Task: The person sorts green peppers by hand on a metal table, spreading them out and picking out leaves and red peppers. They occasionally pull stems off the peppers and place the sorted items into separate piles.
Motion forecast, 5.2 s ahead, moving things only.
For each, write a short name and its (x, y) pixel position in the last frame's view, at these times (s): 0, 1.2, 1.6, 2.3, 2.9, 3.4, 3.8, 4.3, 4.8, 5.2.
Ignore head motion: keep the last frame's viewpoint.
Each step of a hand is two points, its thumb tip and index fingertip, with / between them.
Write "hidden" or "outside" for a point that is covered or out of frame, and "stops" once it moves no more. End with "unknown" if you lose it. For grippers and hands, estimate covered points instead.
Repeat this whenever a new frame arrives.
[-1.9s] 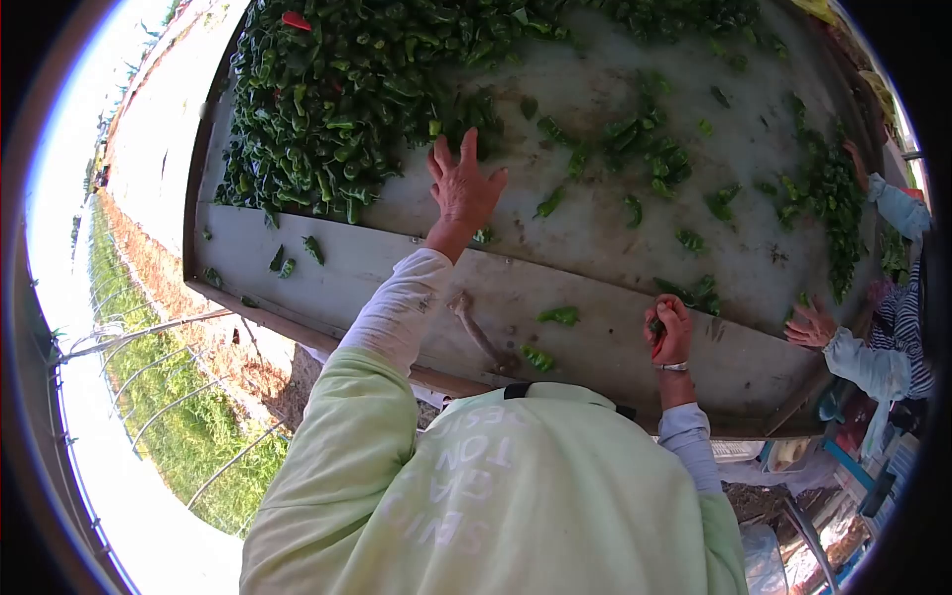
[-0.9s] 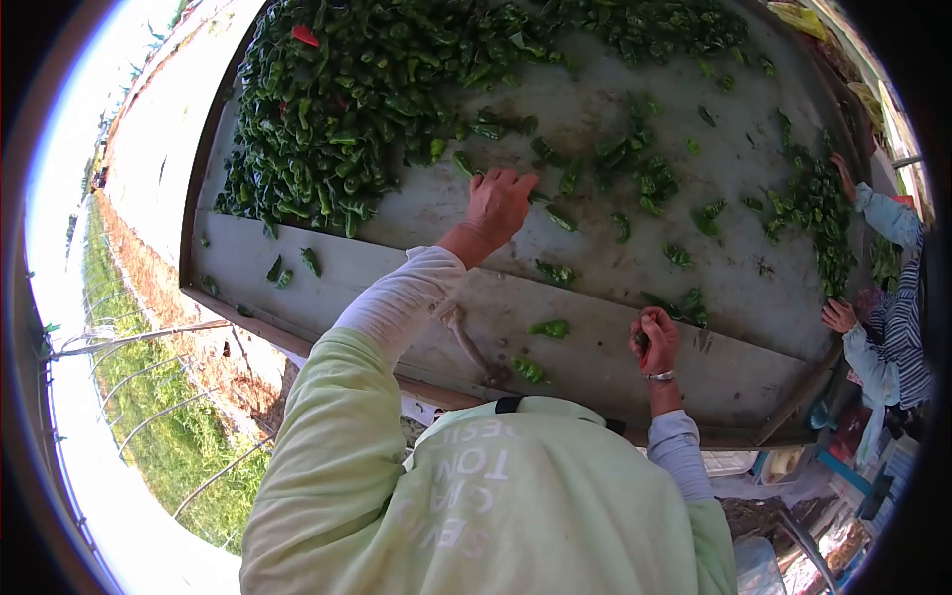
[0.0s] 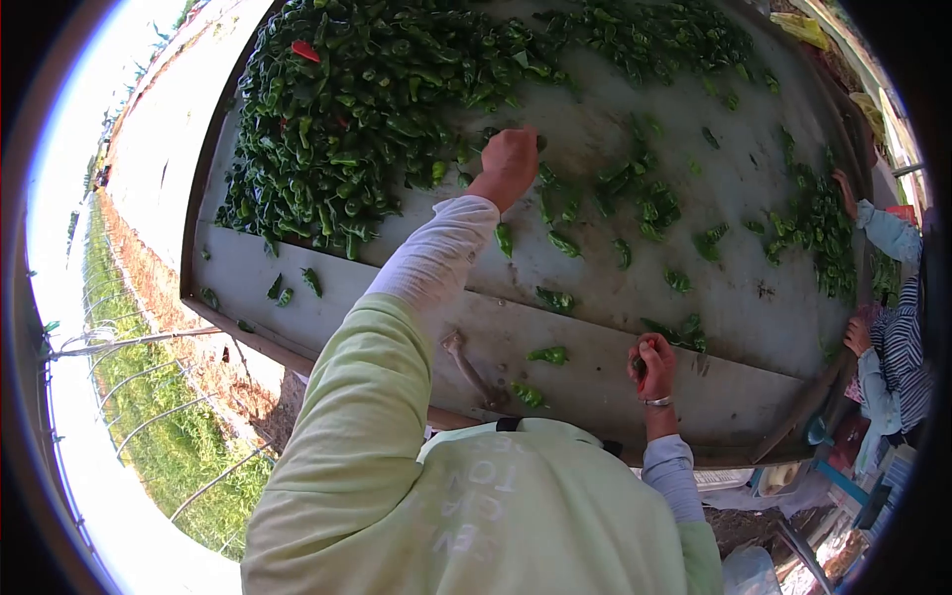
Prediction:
dark green leaf: (547, 157) (547, 157) (547, 157) (547, 157) (520, 171) (494, 184) hidden hidden hidden hidden
green pepper scrap: hidden hidden hidden hidden hidden hidden hidden (537, 227) (477, 275) hidden
cluster of green peppers: hidden hidden hidden (546, 91) (594, 190) (595, 203) stops
left hand: (526, 143)/(528, 141) (372, 209)/(373, 197) (474, 158)/(476, 154) (504, 85)/(534, 68) (543, 180)/(568, 164) (518, 189)/(520, 181) (256, 373)/(238, 364) (541, 233)/(541, 218) (486, 245)/(490, 251) (262, 340)/(248, 334)

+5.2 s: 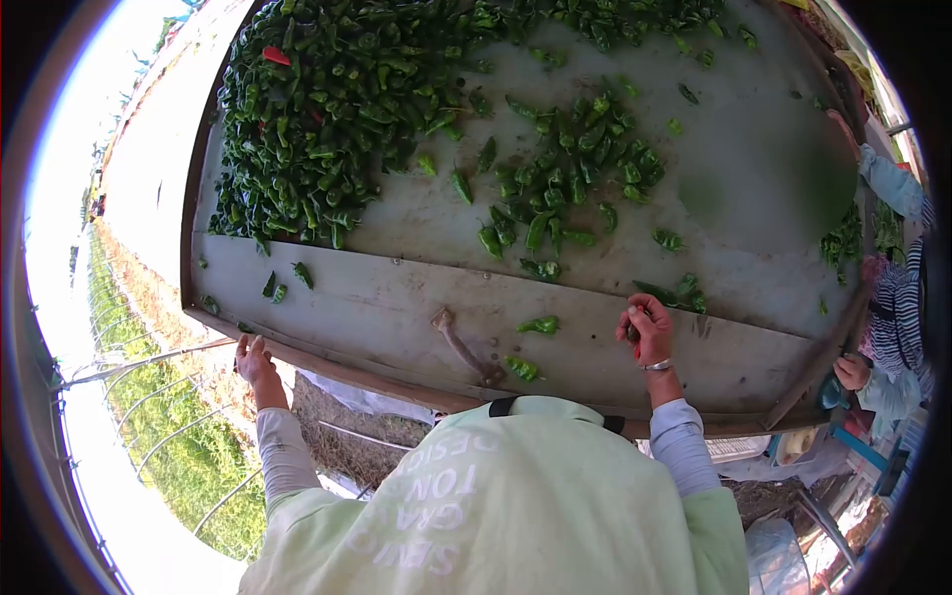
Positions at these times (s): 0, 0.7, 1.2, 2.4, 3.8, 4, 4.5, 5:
handful of green and red peppers: (632, 333) (632, 333) (632, 334) (657, 253) (591, 340) (645, 377) (721, 457) hidden
left hand: (260, 338)/(246, 333) (510, 200)/(502, 194) (256, 339)/(259, 335) (365, 234)/(364, 234) (591, 305)/(604, 299) (650, 349)/(651, 337) (554, 310)/(556, 301) (475, 220)/(436, 188)
right hand: (632, 306)/(630, 301) (634, 306)/(631, 302) (631, 310)/(629, 304) (649, 221)/(643, 214) (588, 338)/(587, 319) (644, 371)/(641, 355) (743, 471)/(735, 470) (676, 322)/(698, 304)

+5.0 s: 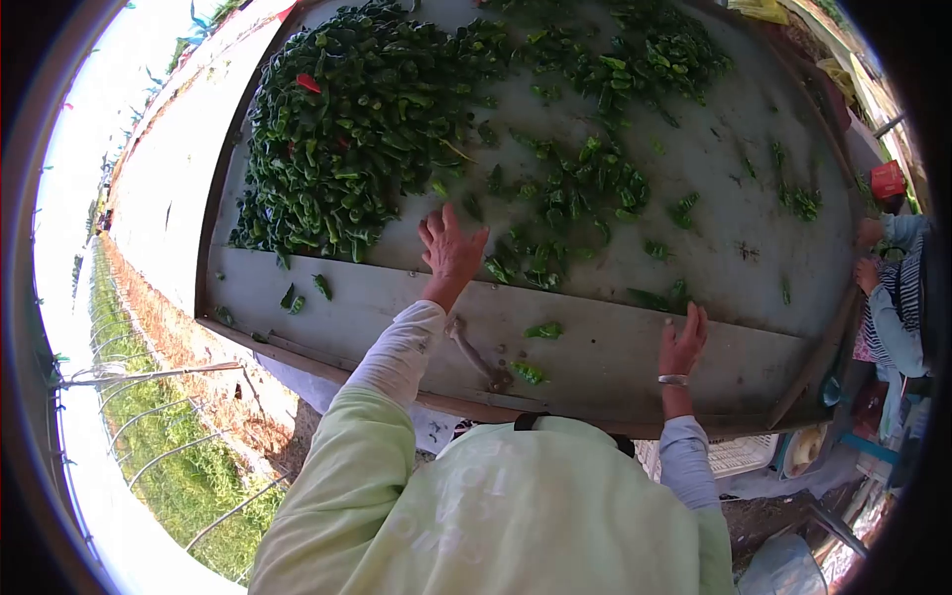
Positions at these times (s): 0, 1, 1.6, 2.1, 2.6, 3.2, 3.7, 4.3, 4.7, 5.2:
cluster of green peppers: (573, 201) (641, 240) (642, 238) (634, 216) (634, 216) (634, 216) (634, 216) (646, 213) (658, 193) (638, 176)
left hand: (484, 236)/(450, 207) (455, 156)/(462, 155) (371, 355)/(369, 325) (529, 211)/(536, 200) (580, 202)/(583, 199) (552, 200)/(556, 201) (299, 325)/(297, 315) (332, 352)/(316, 332) (402, 292)/(383, 260) (613, 215)/(604, 170)
right hand: (669, 324)/(688, 305) (656, 301)/(681, 286) (645, 287)/(663, 260) (678, 294)/(696, 276) (676, 291)/(696, 274) (677, 294)/(698, 275) (667, 297)/(688, 277) (630, 296)/(621, 270) (625, 277)/(630, 244) (634, 261)/(646, 228)

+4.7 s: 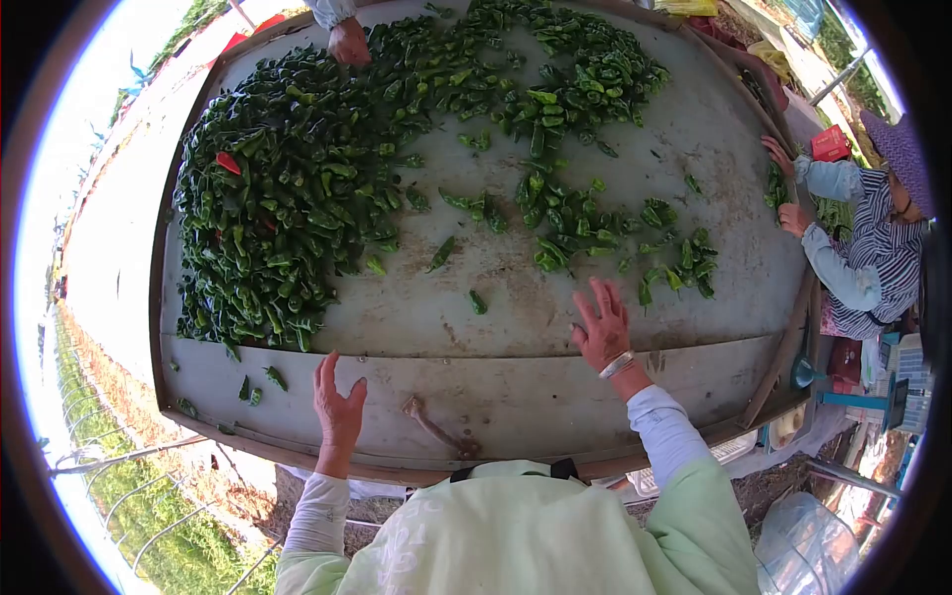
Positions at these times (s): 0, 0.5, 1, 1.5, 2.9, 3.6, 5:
small dark green pepper: hidden hidden hidden hidden (430, 194) (387, 210) (329, 300)
bunch of green peppers: hidden hidden (331, 170) (457, 238) (508, 313) (508, 313) hidden
cluster of green peppers: (602, 238) (580, 221) (624, 232) (624, 232) hidden hidden hidden
left hand: (355, 384)/(330, 354) (557, 271)/(544, 224) (334, 144)/(322, 121) (435, 238)/(424, 211) (434, 197)/(434, 187) (397, 183)/(395, 184) (340, 300)/(340, 294)
right hand: (577, 329)/(578, 297) (584, 309)/(593, 274) (583, 310)/(595, 276) (584, 310)/(595, 276) (590, 311)/(596, 275) (587, 309)/(594, 275) (590, 346)/(605, 318)

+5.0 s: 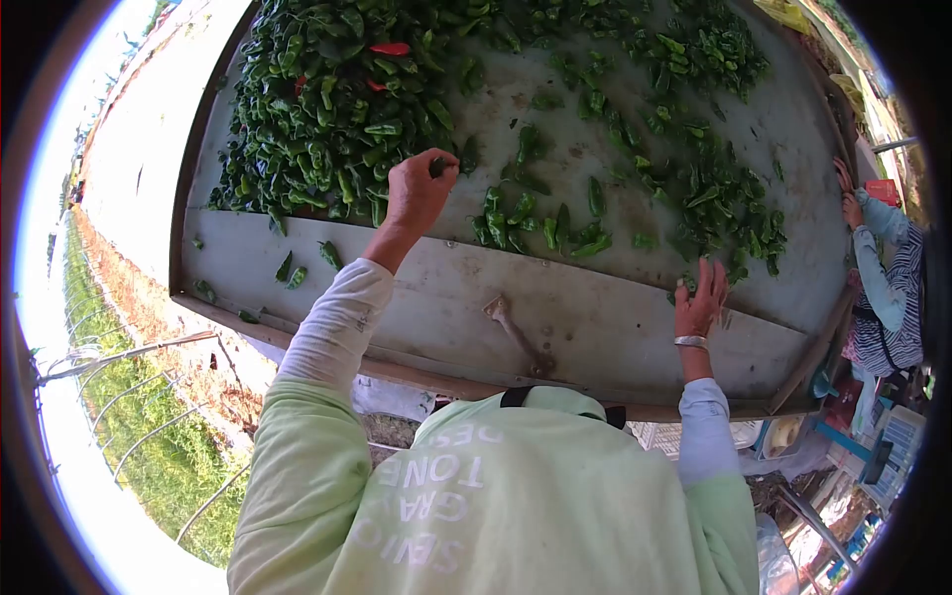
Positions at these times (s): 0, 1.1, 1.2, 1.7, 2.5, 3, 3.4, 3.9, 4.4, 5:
small dark green pepper: (437, 167) (350, 380) (361, 344) (498, 230) (602, 300) (614, 302) (616, 298) (617, 299) (631, 301) (660, 261)
left hand: (453, 168)/(452, 163) (369, 400)/(369, 401) (382, 360)/(383, 363) (498, 233)/(504, 206) (497, 198)/(490, 170) (462, 166)/(456, 163) (499, 182)/(500, 185) (546, 210)/(548, 208) (475, 201)/(475, 197) (355, 222)/(354, 203)
right hand: (682, 283)/(704, 259) (690, 284)/(705, 268) (709, 254)/(727, 239) (633, 253)/(632, 227) (601, 285)/(593, 285) (614, 282)/(610, 279) (613, 284)/(610, 279) (616, 285)/(614, 273) (628, 285)/(627, 271) (658, 257)/(667, 238)

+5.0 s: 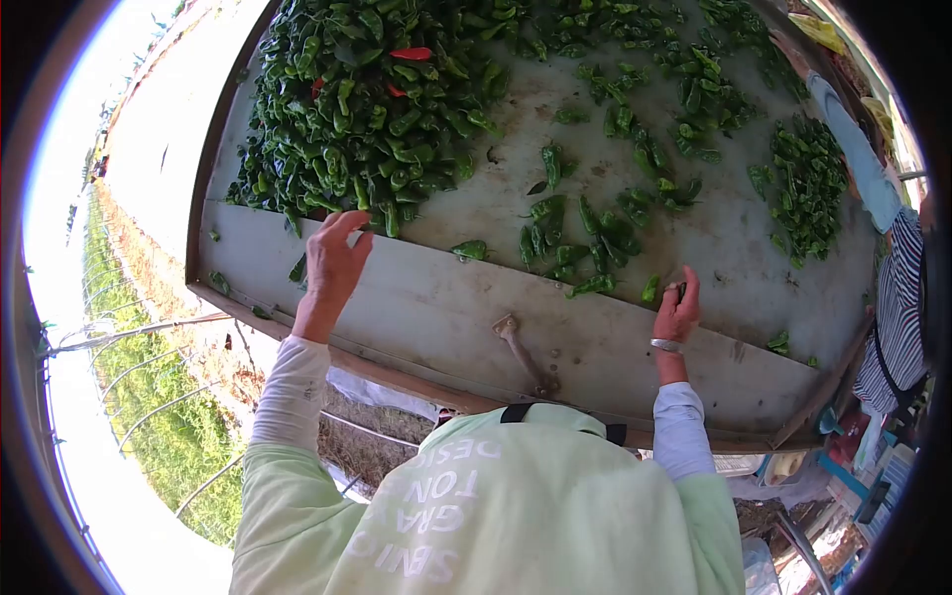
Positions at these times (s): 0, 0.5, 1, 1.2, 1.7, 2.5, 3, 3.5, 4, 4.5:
large red pepper: (412, 54) (412, 54) (412, 54) (412, 54) (412, 54) hidden hidden (511, 184) (335, 246) (373, 219)
small red pepper: (394, 91) (394, 91) (394, 91) (394, 91) (394, 91) (394, 91) (394, 91) (394, 91) (394, 91) (426, 123)
pale green leaf sprig: hidden hidden hidden hidden hidden hidden hidden (537, 140) (293, 196) hidden
bunch of green peppers: hidden hidden hidden hidden (454, 90) (536, 170) (554, 214) stops
left hand: (366, 235)/(366, 216) (509, 165)/(513, 159) (531, 189)/(532, 182) (427, 208)/(430, 205) (295, 259)/(278, 232) (518, 167)/(514, 144) (519, 117)/(514, 104) (530, 146)/(540, 143) (294, 212)/(303, 183) (422, 138)/(414, 131)

